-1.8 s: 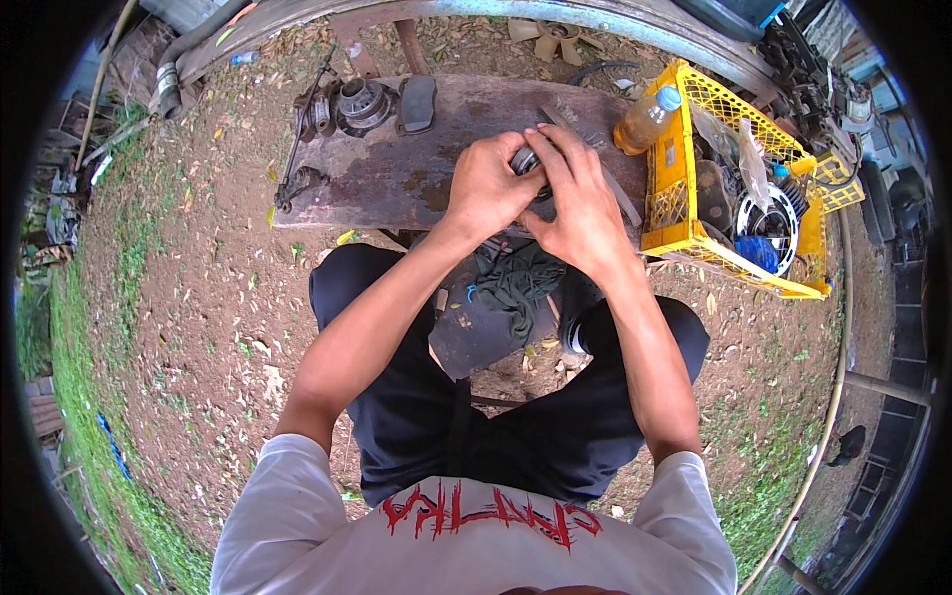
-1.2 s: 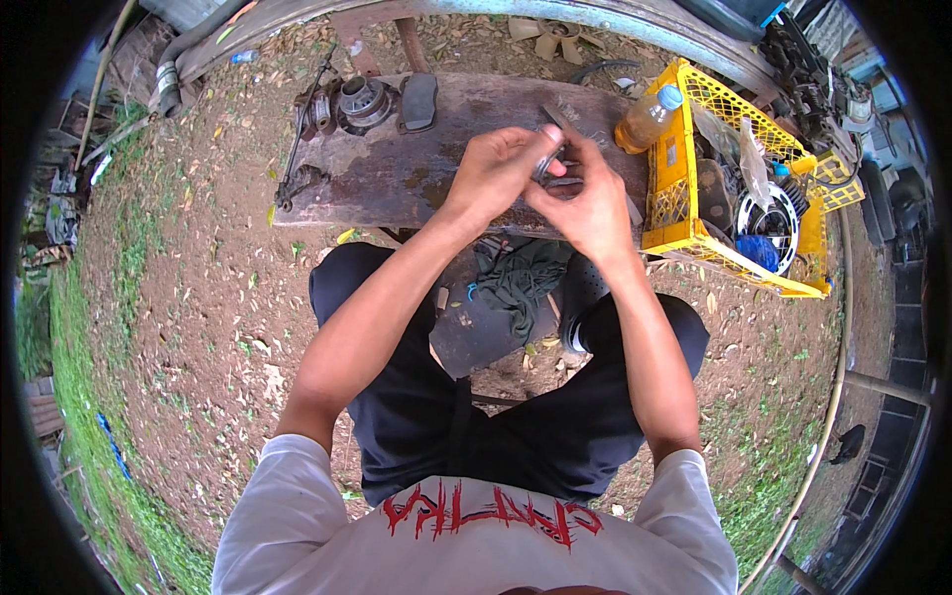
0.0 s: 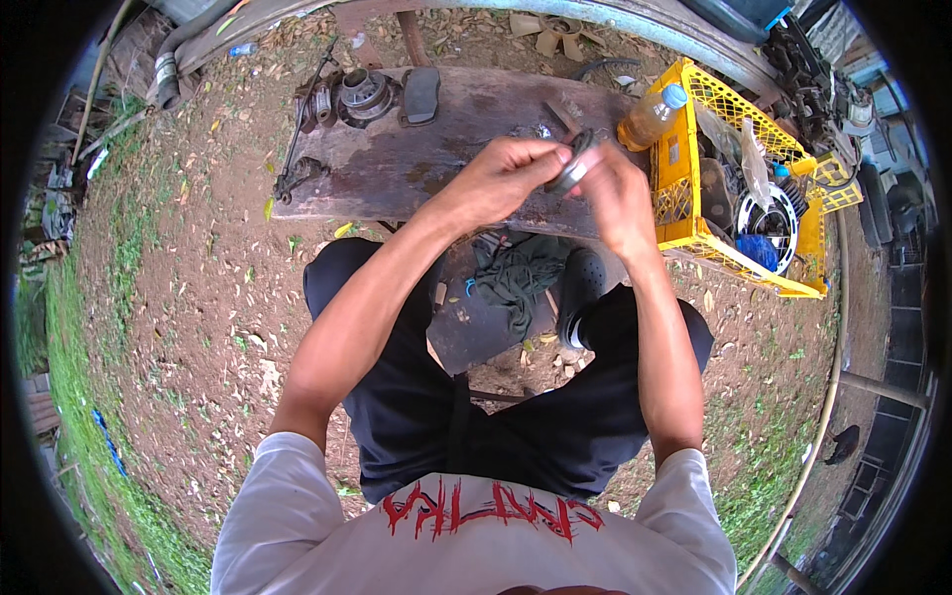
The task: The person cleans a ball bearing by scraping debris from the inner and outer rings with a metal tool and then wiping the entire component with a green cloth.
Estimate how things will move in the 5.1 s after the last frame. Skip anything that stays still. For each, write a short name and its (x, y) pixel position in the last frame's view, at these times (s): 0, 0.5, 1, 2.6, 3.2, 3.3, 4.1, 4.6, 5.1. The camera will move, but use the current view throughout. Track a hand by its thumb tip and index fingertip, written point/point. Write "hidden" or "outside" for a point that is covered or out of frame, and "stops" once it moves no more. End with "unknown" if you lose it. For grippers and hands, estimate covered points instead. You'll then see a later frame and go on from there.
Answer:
steel ball bearing: (573, 162) (565, 165) (561, 161) (513, 132) (497, 132) (498, 123) (515, 136) (511, 120) (511, 127)
long-handled wire brush: (567, 118) (567, 118) (567, 118) (629, 136) (567, 146) (604, 123) (587, 173) (594, 171) (594, 171)
plastic bottle of amber liquid with blue cap: (650, 119) (650, 119) (650, 119) (650, 119) (650, 119) (650, 119) (650, 119) (648, 113) (629, 112)
left hand: (565, 159)/(582, 174) (561, 158)/(576, 173) (555, 153)/(574, 164) (475, 81)/(513, 139) (454, 79)/(498, 142) (450, 78)/(488, 113) (490, 87)/(514, 140) (532, 111)/(525, 113) (498, 96)/(516, 101)
right hand: (571, 164)/(574, 140) (540, 191)/(582, 133) (544, 197)/(586, 124) (641, 170)/(620, 199) (605, 172)/(607, 180) (624, 150)/(624, 173) (606, 176)/(623, 159) (619, 120)/(676, 120) (617, 108)/(645, 106)

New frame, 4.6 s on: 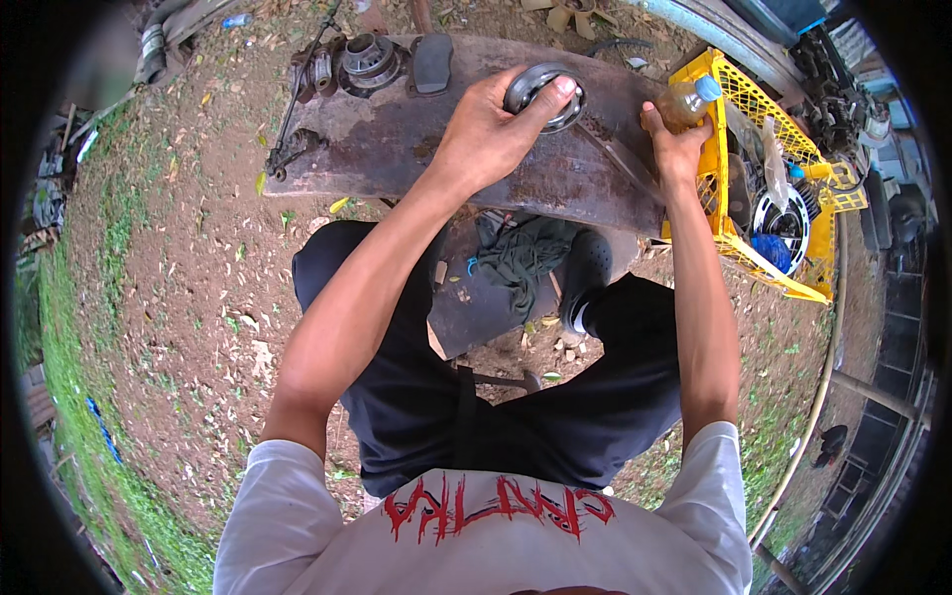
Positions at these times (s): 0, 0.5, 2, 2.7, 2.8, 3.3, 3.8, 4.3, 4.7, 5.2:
steel ball bearing: (544, 97) (545, 105) (449, 155) (516, 167) (520, 167) hidden hidden hidden (616, 111) (609, 113)
green cloth: (522, 259) (522, 259) (523, 263) (541, 272) (546, 267) (557, 231) (561, 182) (557, 189) (596, 188) (601, 179)
left hand: (572, 90)/(558, 90) (534, 69)/(550, 77) (441, 111)/(454, 141) (490, 95)/(516, 145) (498, 95)/(519, 149) (562, 136)/(557, 134) (539, 83)/(546, 98) (532, 61)/(557, 89) (597, 89)/(584, 113) (586, 91)/(580, 131)
right hand: (645, 106)/(702, 112) (648, 94)/(675, 95) (522, 258)/(528, 250) (570, 267)/(576, 263) (584, 264)/(582, 253) (577, 181)/(588, 153) (567, 139)/(574, 137) (550, 138)/(547, 134) (629, 128)/(605, 119) (631, 129)/(614, 121)

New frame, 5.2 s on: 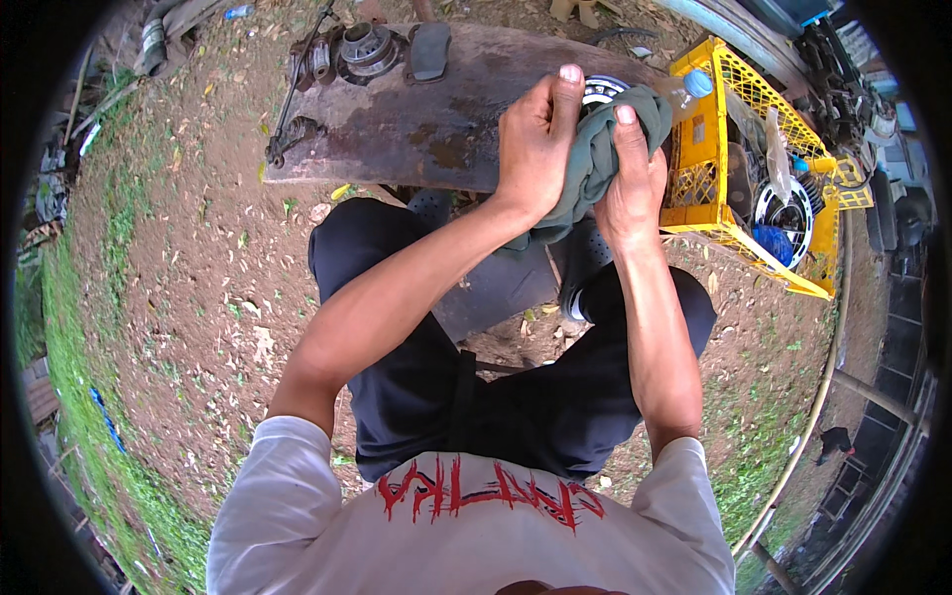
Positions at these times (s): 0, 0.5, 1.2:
steel ball bearing: (601, 97) (578, 135) (596, 98)
green cloth: (589, 161) (575, 190) (580, 167)
left hand: (576, 75)/(573, 115) (595, 103)/(578, 111) (573, 74)/(562, 109)
right hand: (623, 113)/(607, 105) (608, 119)/(582, 119) (626, 110)/(595, 124)

